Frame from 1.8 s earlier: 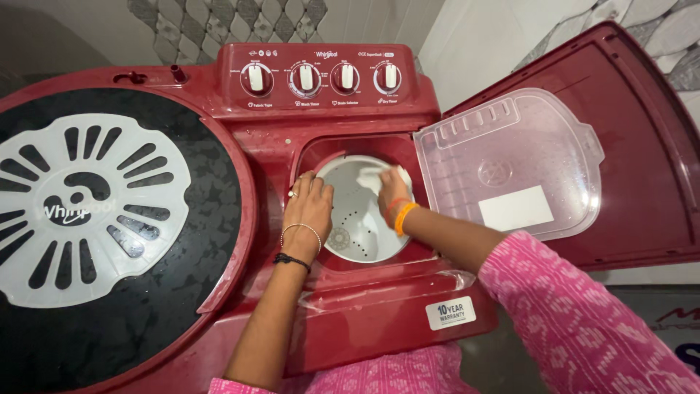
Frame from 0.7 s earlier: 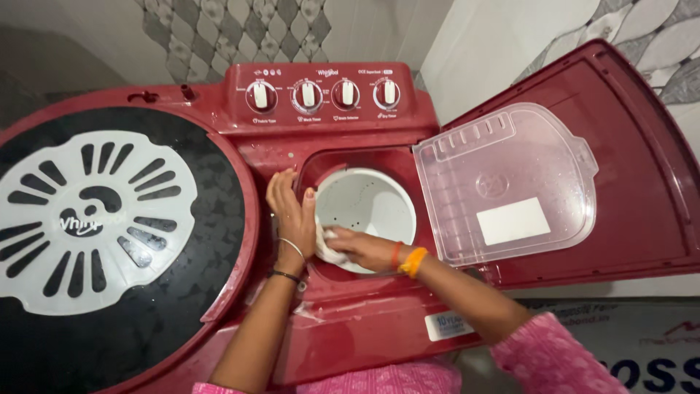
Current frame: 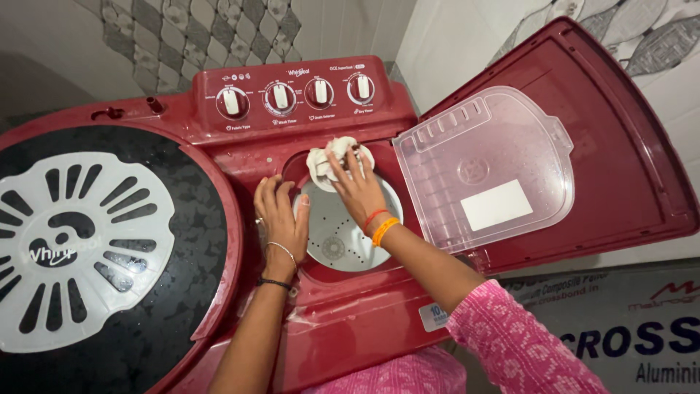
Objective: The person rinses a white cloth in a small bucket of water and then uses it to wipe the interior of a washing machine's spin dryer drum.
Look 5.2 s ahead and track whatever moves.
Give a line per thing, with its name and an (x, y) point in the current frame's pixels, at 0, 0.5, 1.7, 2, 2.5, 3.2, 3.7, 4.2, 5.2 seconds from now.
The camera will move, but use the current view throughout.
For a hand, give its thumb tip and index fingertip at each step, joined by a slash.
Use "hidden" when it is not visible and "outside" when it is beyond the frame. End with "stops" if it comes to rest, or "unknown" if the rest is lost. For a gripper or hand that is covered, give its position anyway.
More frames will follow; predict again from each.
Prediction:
white cloth: (335, 160) (407, 221) (328, 153) (361, 146) (306, 181) (293, 211) (315, 262) (352, 273) (369, 264)
left hand: (305, 199)/(290, 182) (305, 199)/(290, 183) (299, 199)/(272, 177) (299, 198)/(270, 178) (287, 197)/(265, 180) (271, 197)/(265, 183) (271, 197)/(268, 182) (277, 197)/(271, 183) (281, 198)/(275, 185)
right hand: (339, 188)/(333, 174) (380, 237)/(389, 225) (338, 183)/(332, 164) (353, 179)/(355, 151) (317, 197)/(304, 171) (308, 231)/(295, 222) (331, 254)/(321, 256) (365, 264)/(355, 267) (377, 260)/(368, 265)

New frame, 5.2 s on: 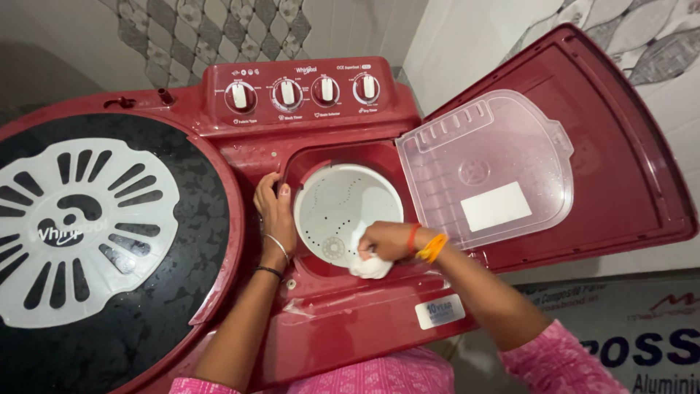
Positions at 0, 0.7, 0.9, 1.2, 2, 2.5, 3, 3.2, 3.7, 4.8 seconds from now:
white cloth: (369, 258) (297, 153) (303, 231) (348, 206) (316, 193) (323, 186) (318, 188) (312, 195) (323, 215) (307, 216)
right hand: (376, 255)/(367, 260) (310, 177)/(306, 153) (320, 232)/(304, 224) (355, 204)/(357, 181) (314, 201)/(322, 179) (325, 187)/(330, 173) (319, 200)/(318, 176) (317, 204)/(309, 181) (325, 213)/(331, 191) (309, 218)/(304, 204)

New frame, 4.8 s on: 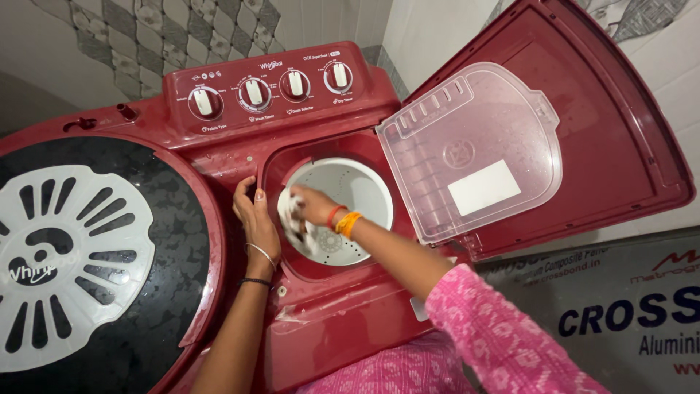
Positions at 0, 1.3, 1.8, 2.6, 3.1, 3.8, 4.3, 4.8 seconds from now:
white cloth: (294, 219) (324, 254) (347, 257) (343, 258) (322, 182) (375, 188) (311, 218) (327, 184)
left hand: (259, 192)/(251, 180) (273, 213)/(261, 178) (272, 214)/(263, 177) (273, 214)/(264, 179) (271, 215)/(264, 178) (272, 214)/(264, 178) (276, 212)/(265, 176) (295, 197)/(276, 177)
right hand: (296, 222)/(289, 207) (322, 260)/(316, 242) (357, 257)/(340, 257) (353, 254)/(342, 254) (328, 222)/(330, 217) (359, 215)/(362, 207) (316, 227)/(313, 221) (342, 172)/(334, 165)

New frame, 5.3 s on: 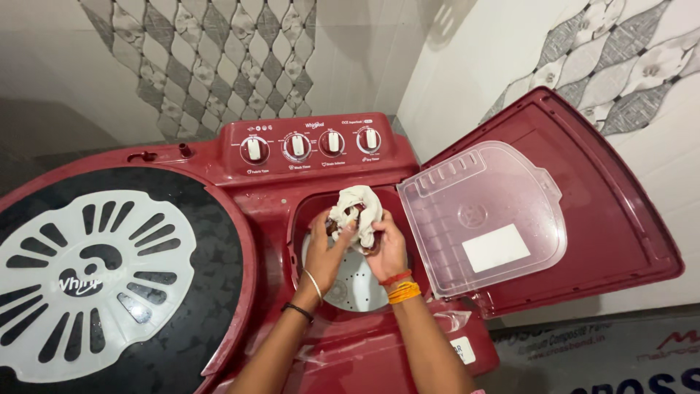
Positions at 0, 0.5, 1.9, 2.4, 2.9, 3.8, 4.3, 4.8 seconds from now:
white cloth: (355, 216) (344, 222) (348, 226) (334, 237) (331, 243) (352, 227) (366, 218) (359, 281)
left hand: (350, 227)/(331, 210) (343, 237)/(338, 219) (311, 266)/(316, 239) (317, 272)/(318, 236) (309, 265)/(317, 237) (306, 271)/(305, 270) (303, 274)/(300, 271) (306, 270)/(303, 263)
right hand: (377, 222)/(367, 206) (353, 226)/(351, 208) (356, 215)/(358, 211) (337, 225)/(333, 224) (331, 232)/(328, 228) (382, 284)/(380, 282) (364, 249)/(360, 238) (360, 269)/(351, 263)

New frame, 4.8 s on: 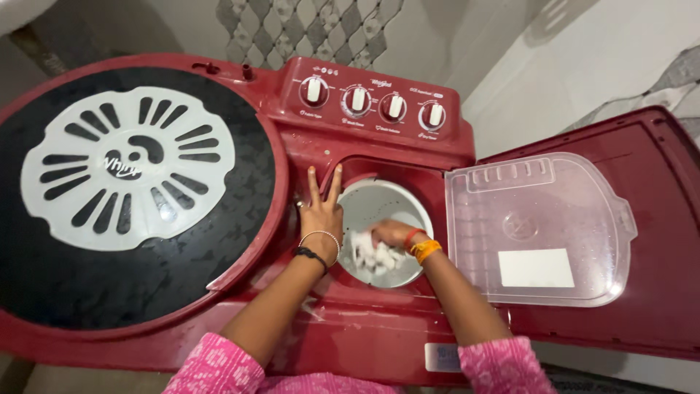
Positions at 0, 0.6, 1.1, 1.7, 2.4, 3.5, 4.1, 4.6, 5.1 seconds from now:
white cloth: (374, 253) (364, 191) (347, 180) (349, 175) (360, 167) (390, 267) (366, 195) (435, 246) (376, 209)
left hand: (330, 221)/(328, 213) (334, 215)/(345, 175) (355, 194)/(326, 166) (359, 193)/(327, 165) (338, 208)/(333, 164) (335, 205)/(334, 164) (349, 193)/(333, 165) (349, 193)/(333, 163) (332, 205)/(330, 164)
right hand: (379, 241)/(371, 233) (376, 194)/(377, 172) (353, 198)/(344, 172) (357, 191)/(363, 164) (374, 187)/(361, 169) (393, 258)/(388, 257) (361, 190)/(363, 179) (401, 247)/(406, 241) (377, 202)/(372, 197)

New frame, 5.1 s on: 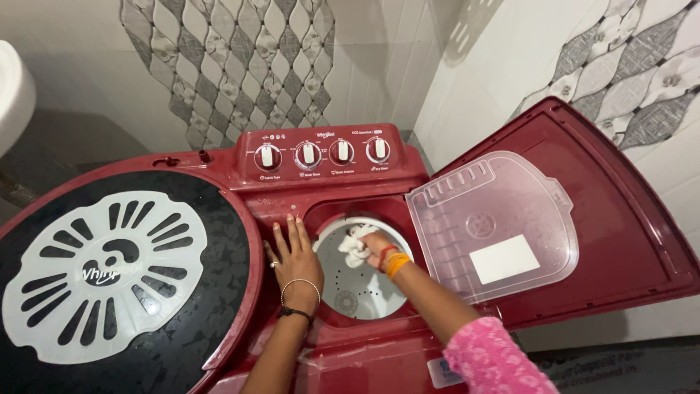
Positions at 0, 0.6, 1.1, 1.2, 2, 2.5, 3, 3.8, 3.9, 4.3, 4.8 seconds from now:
white cloth: (355, 246) (379, 307) (349, 229) (373, 225) (349, 242) (341, 304) (344, 269) (359, 279) (358, 260) (354, 229) (340, 233)
left hand: (307, 257)/(295, 220) (302, 255)/(294, 216) (301, 256)/(295, 217) (302, 257)/(295, 218) (302, 256)/(296, 218) (303, 253)/(296, 216) (303, 257)/(295, 218) (302, 256)/(295, 218) (303, 258)/(294, 219) (324, 238)/(313, 224) (325, 228)/(336, 227)
right hand: (355, 240)/(350, 236) (369, 308)/(350, 312) (345, 260)/(345, 252) (365, 254)/(364, 247) (350, 235)/(347, 233) (340, 296)/(321, 292) (357, 266)/(339, 254) (367, 272)/(347, 269) (367, 263)/(346, 255) (363, 237)/(352, 214) (359, 227)/(343, 218)

